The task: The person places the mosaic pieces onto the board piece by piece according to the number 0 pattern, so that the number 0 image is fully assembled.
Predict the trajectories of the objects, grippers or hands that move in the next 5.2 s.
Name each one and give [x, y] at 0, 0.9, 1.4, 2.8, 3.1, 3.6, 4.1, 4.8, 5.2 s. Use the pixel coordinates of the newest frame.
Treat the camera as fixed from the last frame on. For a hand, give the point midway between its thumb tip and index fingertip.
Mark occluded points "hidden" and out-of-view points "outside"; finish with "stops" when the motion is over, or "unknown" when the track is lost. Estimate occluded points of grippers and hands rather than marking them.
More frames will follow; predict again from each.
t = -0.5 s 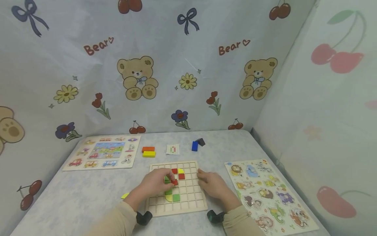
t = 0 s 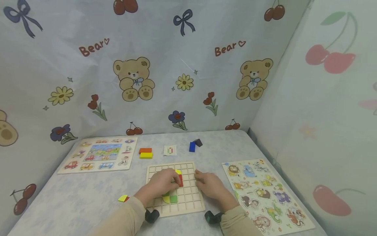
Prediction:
red square mosaic tile: [127, 199] [129, 200] [128, 200] [176, 192] [182, 191] stops
yellow quarter-circle mosaic tile: [122, 198] [122, 198] [122, 198] [122, 198] [122, 198] [122, 198] [122, 198] [129, 194] [127, 192]
left hand: [182, 188] [132, 197] [132, 199] [179, 195] [184, 195] [178, 189] [127, 187] [133, 196] [132, 194]

